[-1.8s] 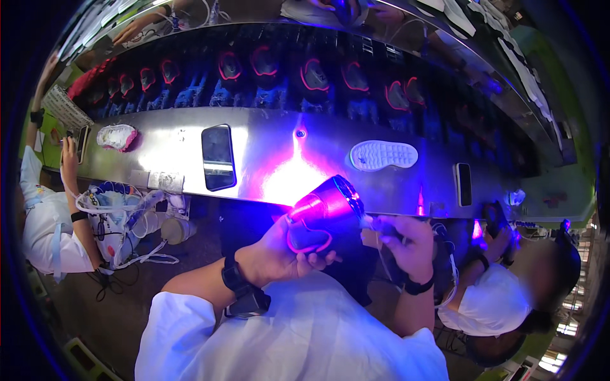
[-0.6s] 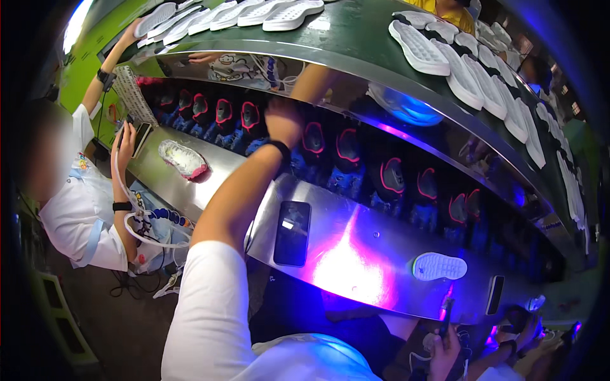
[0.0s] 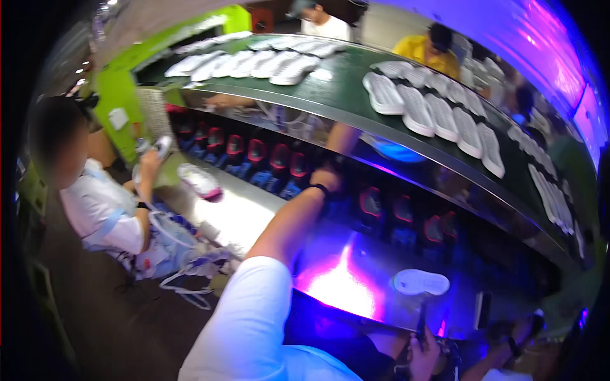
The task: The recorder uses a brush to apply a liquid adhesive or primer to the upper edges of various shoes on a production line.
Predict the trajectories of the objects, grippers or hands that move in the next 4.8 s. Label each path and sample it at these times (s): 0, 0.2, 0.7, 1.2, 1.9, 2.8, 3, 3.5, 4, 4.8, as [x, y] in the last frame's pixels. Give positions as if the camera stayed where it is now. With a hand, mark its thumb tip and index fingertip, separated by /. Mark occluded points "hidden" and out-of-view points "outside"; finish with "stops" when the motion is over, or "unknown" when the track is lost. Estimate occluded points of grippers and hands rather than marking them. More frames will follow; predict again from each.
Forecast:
glue brush with feed tube: [421, 322] [418, 322] [411, 321] [404, 320] [385, 335] [392, 355] [395, 359] [420, 361] [443, 333] [436, 319]
black shoe upper with red trim: [330, 171] [336, 191] [391, 292] [362, 315] [354, 322] [372, 324] [381, 327] [406, 320] [409, 303] [410, 289]
left hand: [341, 177]/[332, 168] [339, 175]/[340, 179] [390, 306]/[396, 266] [358, 348]/[368, 317] [343, 347]/[360, 330] [361, 352]/[380, 326] [373, 348]/[391, 321] [408, 339]/[416, 303] [415, 325]/[421, 288] [414, 314]/[420, 274]
right hand: [412, 339]/[418, 329] [422, 339]/[423, 333] [434, 317]/[437, 309] [404, 329]/[404, 325] [381, 344]/[385, 335] [387, 362]/[389, 353] [392, 365]/[391, 357] [413, 370]/[419, 361] [439, 343]/[446, 333] [432, 330]/[441, 319]

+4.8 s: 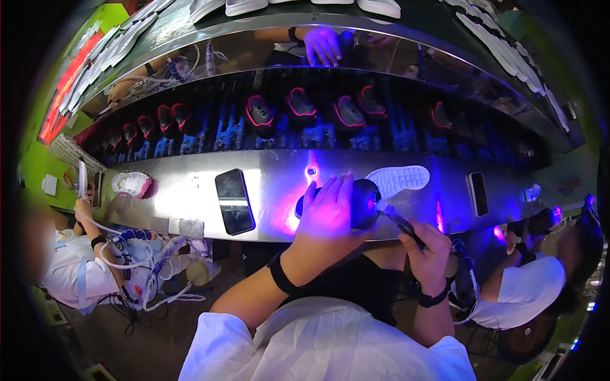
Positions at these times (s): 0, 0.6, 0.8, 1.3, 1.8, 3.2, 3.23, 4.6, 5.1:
glue brush with feed tube: [400, 222] [400, 232] [404, 231] [405, 251] [410, 278] [415, 237] [413, 238] [420, 193] [451, 204]
black shoe upper with red trim: [341, 203] [351, 247] [360, 252] [366, 257] [360, 258] [356, 249] [355, 248] [356, 239] [377, 260]
left hand: [367, 226]/[350, 174] [349, 283]/[352, 223] [359, 293]/[367, 236] [369, 275]/[367, 240] [365, 266]/[360, 239] [333, 239]/[365, 253] [333, 239]/[365, 253] [337, 232]/[382, 243] [354, 241]/[393, 250]
right hand: [401, 238]/[407, 220] [399, 246]/[398, 228] [404, 248]/[401, 231] [401, 263]/[403, 248] [412, 287]/[409, 271] [427, 251]/[427, 230] [425, 251]/[425, 230] [427, 209]/[428, 199] [424, 288]/[429, 292]

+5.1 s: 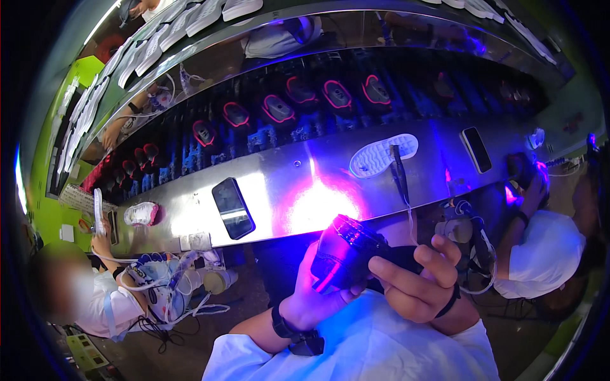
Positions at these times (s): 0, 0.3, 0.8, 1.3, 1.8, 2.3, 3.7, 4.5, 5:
glue brush with feed tube: [400, 173] [400, 173] [400, 173] [400, 173] [400, 173] [418, 161] [424, 181] [417, 168] [436, 184]
black shoe upper with red trim: [345, 253] [355, 259] [367, 262] [335, 222] [359, 212] [327, 205] [282, 164] [159, 146] [159, 146]
black shoe upper with red trim: [235, 114] [235, 114] [235, 114] [235, 114] [235, 114] [235, 114] [235, 114] [235, 114] [238, 131]
left hand: [316, 236]/[363, 239] [323, 239]/[366, 240] [330, 241]/[369, 231] [330, 240]/[324, 212] [374, 261]/[351, 196] [310, 216]/[316, 190] [301, 183]/[271, 154] [199, 109]/[194, 110] [233, 126]/[231, 124]
right hand: [385, 286]/[395, 291] [392, 283]/[401, 291] [406, 291]/[417, 297] [423, 288]/[436, 281] [440, 212]/[413, 211] [421, 183]/[423, 163] [430, 204]/[428, 183] [426, 181]/[429, 164] [433, 199]/[437, 184]

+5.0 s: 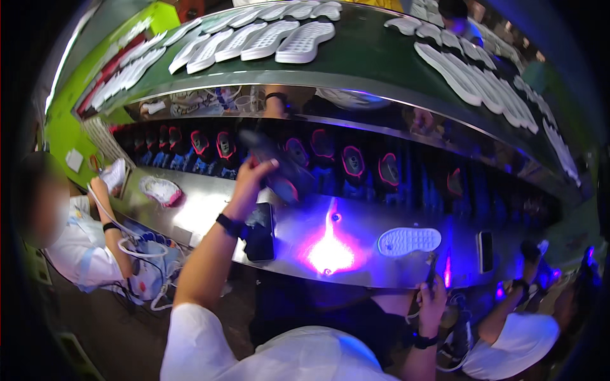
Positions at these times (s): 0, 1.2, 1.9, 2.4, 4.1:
glue brush with feed tube: [431, 273] [374, 300] [390, 321] [411, 337] [437, 288]
black shoe upper with red trim: [276, 167] [338, 296] [343, 295] [368, 290] [385, 296]
left hand: [273, 160]/[271, 155] [333, 325]/[344, 305] [357, 328]/[363, 296] [387, 313]/[391, 277] [389, 327]/[399, 287]
right hand: [423, 285]/[432, 272] [373, 311]/[373, 294] [386, 330]/[385, 311] [397, 346]/[399, 328] [428, 300]/[428, 281]

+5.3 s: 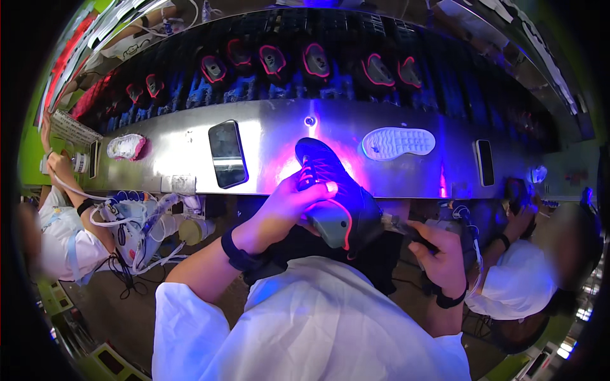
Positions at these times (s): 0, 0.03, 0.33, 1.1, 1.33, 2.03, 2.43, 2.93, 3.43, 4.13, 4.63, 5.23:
glue brush with feed tube: [410, 232] [412, 230] [415, 210] [405, 218] [405, 178] [434, 175] [430, 182] [428, 180] [434, 200] [394, 193] [385, 205] [394, 233]
black shoe upper with red trim: [335, 198] [337, 198] [346, 198] [346, 206] [365, 195] [179, 63] [167, 64] [170, 70] stops
black shoe upper with red trim: [238, 53] [238, 53] [238, 53] [238, 53] [238, 53] [238, 53] [238, 53] [231, 47] [223, 74] [348, 208] [344, 211] [352, 212]
left hand: [332, 185]/[333, 182] [332, 183]/[334, 184] [319, 175]/[338, 192] [322, 192]/[362, 217] [344, 190]/[367, 177] [200, 64]/[177, 63] [184, 64]/[177, 66] [247, 39]/[235, 39] [221, 81]/[208, 70] [360, 242]/[357, 201] [344, 244]/[355, 217] [354, 244]/[366, 215]
right hand: [410, 248]/[408, 224] [412, 245]/[410, 221] [424, 228]/[421, 203] [399, 227]/[398, 204] [403, 192]/[406, 170] [432, 199]/[436, 178] [432, 203]/[433, 194] [425, 199]/[428, 183] [428, 216]/[433, 201] [396, 207]/[398, 191] [386, 218]/[385, 203] [395, 247]/[393, 230]

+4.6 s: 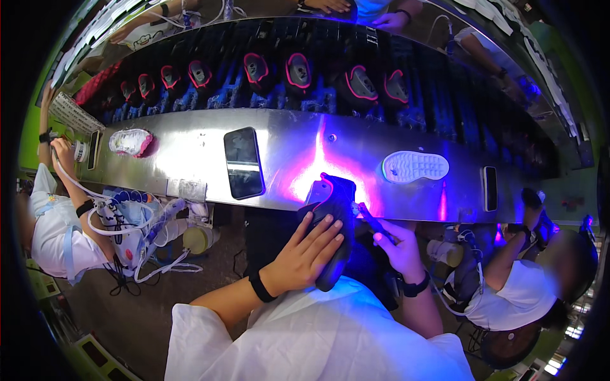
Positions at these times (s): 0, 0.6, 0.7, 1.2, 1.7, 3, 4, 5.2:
glue brush with feed tube: [374, 223] [382, 252] [385, 253] [402, 266] [439, 248] [441, 225] [442, 265] [465, 225]
black shoe upper with red trim: [330, 227] [337, 228] [342, 229] [372, 229] [399, 206] [405, 224] [405, 216] [409, 225]
left hand: [329, 260]/[340, 234] [338, 261]/[352, 232] [344, 260]/[358, 230] [377, 249]/[387, 211] [412, 232]/[412, 178] [395, 268]/[409, 207] [409, 227]/[399, 200] [388, 207]/[398, 214]
right hand: [374, 236]/[374, 221] [383, 266]/[381, 249] [385, 266]/[384, 249] [399, 279]/[395, 262] [435, 259]/[441, 242] [439, 238]/[436, 219] [442, 278]/[439, 262] [473, 240]/[472, 216]

